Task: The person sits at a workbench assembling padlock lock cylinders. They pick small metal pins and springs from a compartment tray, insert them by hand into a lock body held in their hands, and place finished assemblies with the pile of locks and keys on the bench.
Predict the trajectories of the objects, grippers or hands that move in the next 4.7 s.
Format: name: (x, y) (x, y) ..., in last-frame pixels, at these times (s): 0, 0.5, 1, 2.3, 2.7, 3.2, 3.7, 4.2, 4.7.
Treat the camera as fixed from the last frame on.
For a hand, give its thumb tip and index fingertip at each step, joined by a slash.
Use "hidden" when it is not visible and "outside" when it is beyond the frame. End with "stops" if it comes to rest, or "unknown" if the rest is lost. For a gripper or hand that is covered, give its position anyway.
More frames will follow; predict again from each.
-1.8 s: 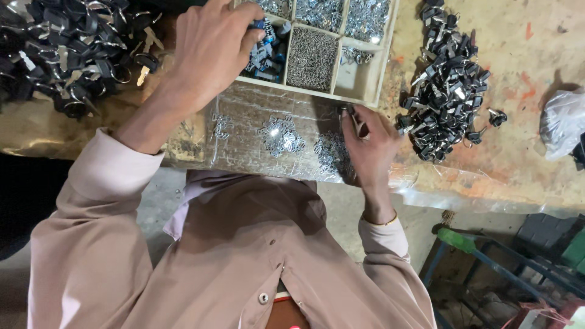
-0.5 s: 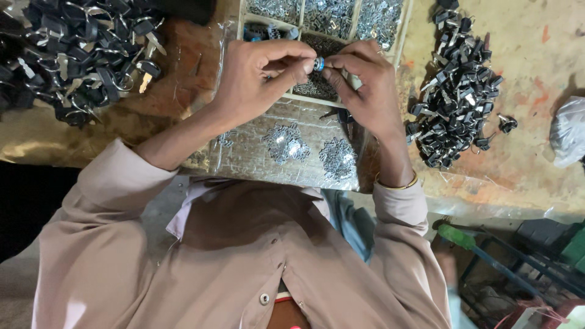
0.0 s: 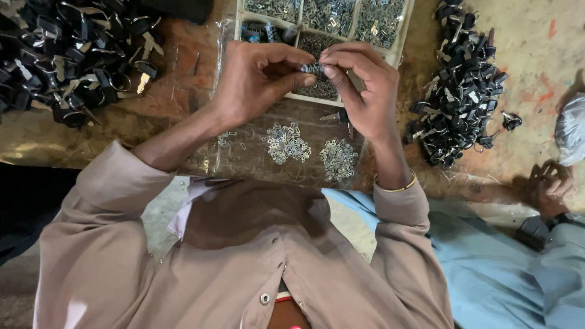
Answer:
left hand: (309, 79)/(310, 59) (310, 77)/(308, 59) (309, 80)/(308, 59) (311, 88)/(305, 71) (306, 78)/(311, 60) (308, 77)/(306, 66) stops
right hand: (326, 66)/(326, 58) (330, 65)/(331, 57) (322, 72)/(322, 63) (318, 80)/(315, 69) (326, 73)/(328, 64) (321, 78)/(320, 66) (334, 69)/(336, 61) (327, 70)/(331, 62) (322, 75)/(325, 66)

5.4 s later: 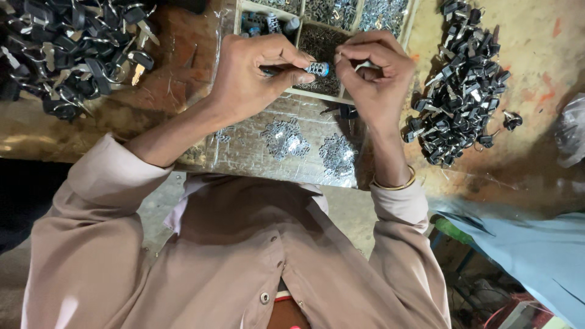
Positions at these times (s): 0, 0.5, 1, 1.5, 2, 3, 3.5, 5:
lock cylinder with blue cap: (317, 69) (316, 68) (318, 65) (316, 61) (278, 79) (275, 168) stops
left hand: (308, 72)/(304, 62) (307, 69)/(306, 61) (309, 69)/(306, 59) (308, 65)/(303, 54) (270, 87)/(261, 76) (267, 177)/(264, 166) stops
right hand: (339, 57)/(340, 50) (330, 62)/(326, 59) (345, 55)/(342, 43) (349, 118)/(352, 113) (263, 170)/(277, 150) (290, 174)/(294, 169) (285, 179)/(284, 169) (281, 179)/(289, 170)

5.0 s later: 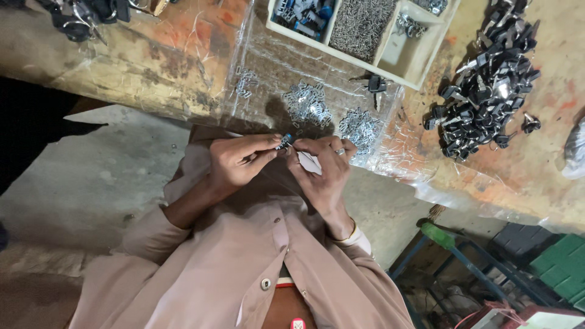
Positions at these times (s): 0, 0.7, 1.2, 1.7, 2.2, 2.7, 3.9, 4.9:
lock cylinder with blue cap: (284, 142) (246, 130) (282, 139) (283, 139) (285, 141) (288, 144) (275, 145) (289, 139)
left hand: (275, 150)/(274, 138) (241, 141)/(236, 128) (273, 148)/(270, 135) (277, 148)/(274, 134) (277, 150)/(276, 139) (279, 152)/(279, 141) (270, 154)/(267, 140) (277, 151)/(278, 139)
right hand: (290, 153)/(299, 144) (265, 134)/(273, 112) (299, 152)/(306, 150) (297, 149)/(301, 142) (289, 151)/(305, 140) (291, 154)/(301, 149) (317, 157)/(335, 139) (290, 151)/(298, 141)

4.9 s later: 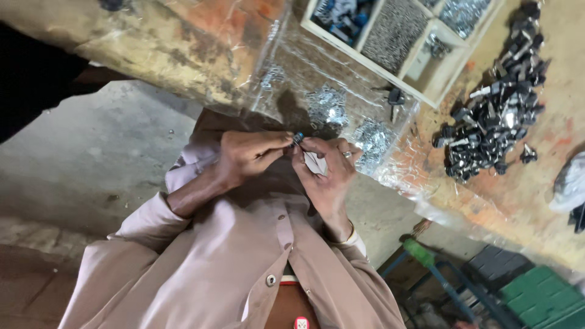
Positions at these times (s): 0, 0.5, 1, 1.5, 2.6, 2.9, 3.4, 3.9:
lock cylinder with blue cap: (297, 139) (294, 132) (293, 105) (324, 104) (279, 142) (285, 140) (250, 121) (266, 131)
left hand: (282, 150)/(286, 138) (283, 149)/(283, 136) (278, 130)/(275, 115) (307, 127)/(310, 110) (270, 146)/(274, 134) (274, 146)/(277, 133) (247, 131)/(243, 117) (260, 139)/(258, 124)
right hand: (297, 152)/(308, 142) (295, 141)/(294, 123) (312, 95)/(311, 82) (344, 100)/(341, 83) (295, 165)/(298, 156) (305, 160)/(308, 148) (268, 132)/(279, 102) (286, 153)/(288, 148)

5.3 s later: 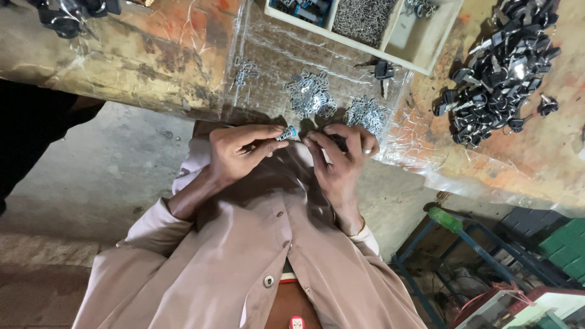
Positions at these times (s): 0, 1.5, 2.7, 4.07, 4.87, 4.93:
lock cylinder with blue cap: (287, 134) (290, 146) (294, 127) hidden hidden hidden
black-headed keys on a ring: (383, 70) (378, 74) (335, 123) hidden hidden hidden
left hand: (278, 142)/(277, 128) (292, 154)/(294, 140) (288, 126)/(294, 114) (302, 133)/(302, 111) outside outside
right hand: (304, 142)/(313, 133) (361, 89)/(371, 74) (328, 131)/(335, 116) outside (447, 44)/(444, 34) (447, 55)/(449, 53)

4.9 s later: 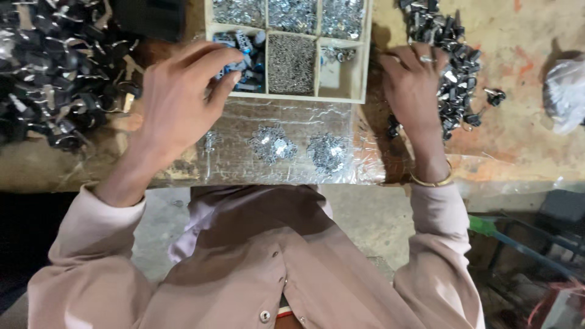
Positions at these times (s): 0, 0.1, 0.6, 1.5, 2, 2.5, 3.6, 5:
lock cylinder with blue cap: hidden hidden (262, 38) (297, 63) (289, 73) (297, 76) stops
black-headed keys on a ring: hidden hidden (343, 125) (332, 116) stops
left hand: (238, 77)/(236, 63) (239, 76)/(240, 59) (258, 47)/(255, 31) (289, 70)/(292, 52) (288, 81)/(286, 65) (295, 84)/(290, 67) (295, 85)/(288, 70) (289, 78)/(291, 62)
right hand: (389, 69)/(382, 62) (393, 78)/(394, 76) (339, 130)/(355, 123) (315, 72)/(318, 65) (308, 74)/(303, 66) (313, 72)/(308, 66) (306, 76)/(302, 71) (318, 67)/(321, 57)

